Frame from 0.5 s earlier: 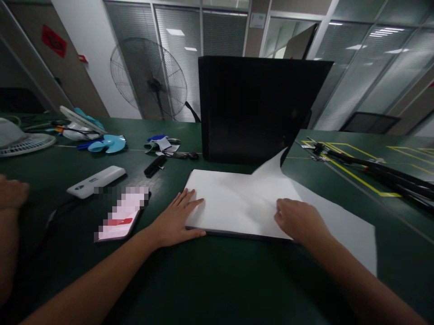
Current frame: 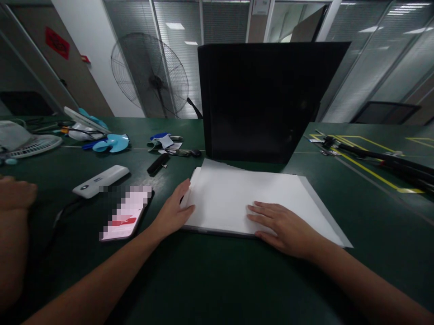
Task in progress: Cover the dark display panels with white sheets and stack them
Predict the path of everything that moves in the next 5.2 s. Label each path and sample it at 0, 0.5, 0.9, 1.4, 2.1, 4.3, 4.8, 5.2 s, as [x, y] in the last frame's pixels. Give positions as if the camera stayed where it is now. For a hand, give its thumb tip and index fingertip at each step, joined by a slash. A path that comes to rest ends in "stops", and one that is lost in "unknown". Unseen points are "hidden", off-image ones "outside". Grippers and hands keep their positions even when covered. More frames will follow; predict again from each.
dark display panel: hidden hidden hidden hidden hidden [398, 259] [268, 219] [238, 197]
translucent white sheet: [258, 200] [254, 201] [253, 203] [252, 202] [256, 203] hidden hidden [327, 217]
left hand: [194, 205]/[192, 182] [197, 206]/[199, 191] [194, 205]/[195, 191] [194, 205]/[196, 192] [201, 210]/[204, 197] [327, 227]/[350, 229] [225, 244]/[242, 231] [209, 224]/[209, 214]
right hand: [260, 233]/[247, 216] [263, 221]/[255, 204] [299, 201]/[309, 210] [272, 226]/[272, 199] [270, 244]/[256, 236] unknown

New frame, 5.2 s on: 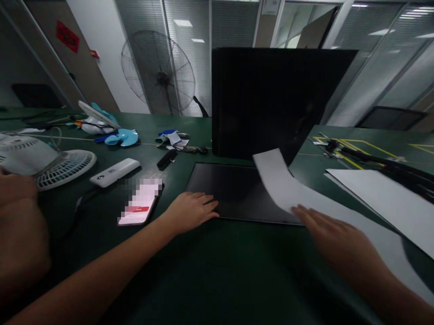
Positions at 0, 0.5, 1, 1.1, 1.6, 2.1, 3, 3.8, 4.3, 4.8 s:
opaque white sheet: [390, 200] [390, 200] [390, 200] [390, 200] [390, 200] [390, 200] [390, 200] [390, 200] [427, 217] outside
translucent white sheet: [325, 212] [244, 191] [249, 190] [250, 191] [246, 191] hidden hidden hidden hidden hidden
translucent white sheet: hidden hidden hidden [395, 225] [365, 217] [258, 190] [248, 191] stops
left hand: [217, 215]/[216, 206] [220, 223]/[226, 203] [219, 219]/[223, 201] [219, 219]/[223, 202] [218, 219]/[223, 202] [214, 204]/[206, 175] [204, 204]/[206, 190] [206, 204]/[204, 190] [204, 205]/[203, 190] [206, 202]/[204, 190]
right hand: [308, 231]/[281, 213] [250, 216]/[243, 202] [346, 194]/[351, 191] [348, 197]/[352, 194] [310, 189]/[307, 185] [251, 215]/[241, 209] [288, 191]/[293, 190] [295, 188]/[298, 189] [356, 197]/[368, 198] [349, 178]/[351, 184]

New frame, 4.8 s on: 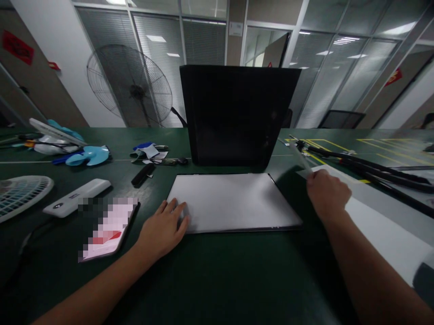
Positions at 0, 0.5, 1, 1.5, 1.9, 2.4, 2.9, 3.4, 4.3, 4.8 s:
opaque white sheet: [370, 212] [242, 200] [236, 200] [229, 204] [226, 203] [229, 201] [232, 202] [232, 202] hidden hidden
translucent white sheet: [387, 203] [387, 203] [387, 203] [387, 203] [387, 203] [387, 203] [371, 205] [375, 218] [215, 198] [218, 202]
left hand: [187, 217]/[184, 204] [178, 203]/[170, 197] [169, 197]/[172, 199] [176, 212]/[171, 197] [177, 211]/[176, 201] [180, 209]/[178, 197] [182, 213]/[179, 197] [182, 211]/[178, 196] [179, 212]/[176, 196] [175, 211]/[179, 197]
right hand: [313, 175]/[316, 180] [226, 227]/[224, 218] [230, 229]/[222, 221] [223, 238]/[216, 231] [267, 190]/[269, 187] [273, 192]/[280, 193] [308, 187]/[322, 187] [316, 185]/[318, 189] [259, 194]/[261, 187] [267, 194]/[270, 193]

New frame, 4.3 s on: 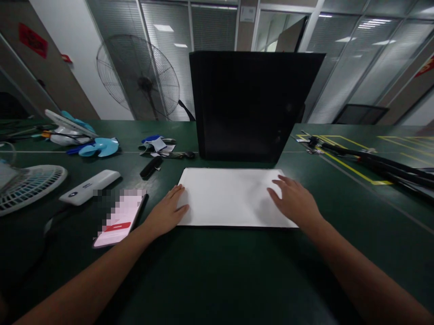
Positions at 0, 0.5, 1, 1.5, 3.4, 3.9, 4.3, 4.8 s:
dark display panel: hidden hidden hidden hidden [326, 241] [385, 241] [330, 241] [244, 201]
translucent white sheet: [237, 197] [239, 199] [237, 198] [238, 198] [339, 234] outside [405, 202] [327, 193]
left hand: [187, 205]/[184, 189] [183, 205]/[186, 191] [189, 205]/[186, 190] [188, 204]/[186, 190] [285, 246]/[290, 243] [337, 226]/[353, 226] [260, 235]/[274, 229] [207, 229]/[219, 217]
right hand: [270, 191]/[271, 184] [278, 191]/[281, 191] [253, 230]/[244, 197] [249, 232]/[240, 224] unknown

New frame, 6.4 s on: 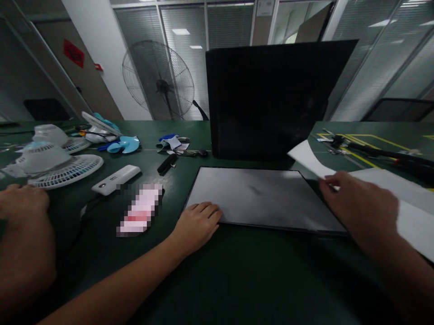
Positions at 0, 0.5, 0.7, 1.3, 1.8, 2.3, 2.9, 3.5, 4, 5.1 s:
opaque white sheet: [373, 194] [287, 195] [286, 195] [271, 196] [261, 193] [254, 196] [254, 196] [254, 196] hidden hidden
translucent white sheet: hidden [419, 204] [419, 204] [419, 204] [419, 204] outside [327, 211] [281, 201] [258, 195] [254, 194]
left hand: [215, 223]/[221, 213] [216, 219]/[219, 215] [217, 216]/[221, 213] [214, 222]/[222, 210] [213, 221]/[221, 208] [213, 220]/[221, 208] [212, 219]/[231, 197] [214, 222]/[217, 211] [213, 220]/[218, 205] [214, 222]/[219, 207]
right hand: [323, 181]/[330, 184] [252, 231]/[243, 216] [252, 239]/[237, 217] [318, 189]/[325, 188] [314, 187]/[317, 180] [368, 193]/[371, 195] [275, 213]/[262, 207] [324, 191]/[336, 200] [310, 189]/[315, 183] [377, 192]/[379, 194]

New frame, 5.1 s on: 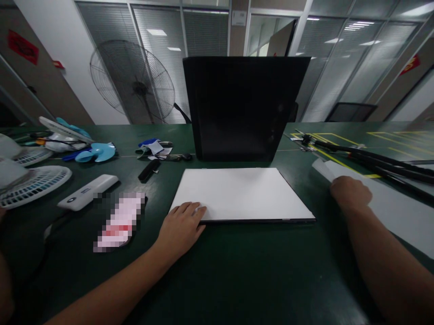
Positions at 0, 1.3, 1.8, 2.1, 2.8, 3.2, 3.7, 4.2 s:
translucent white sheet: [383, 203] [242, 192] [236, 194] stops
left hand: [201, 224]/[205, 209] [200, 224]/[205, 208] [201, 224]/[207, 207] [200, 224]/[206, 208] [195, 211]/[182, 195] [197, 216]/[187, 197] [205, 226]/[189, 204] [203, 224]/[189, 206]
right hand: [335, 181]/[337, 183] [298, 181]/[302, 182] [291, 182]/[296, 184] [289, 184]/[296, 183] [274, 191]/[284, 192] [277, 190]/[287, 192] [277, 190]/[287, 193] [273, 192]/[282, 195]

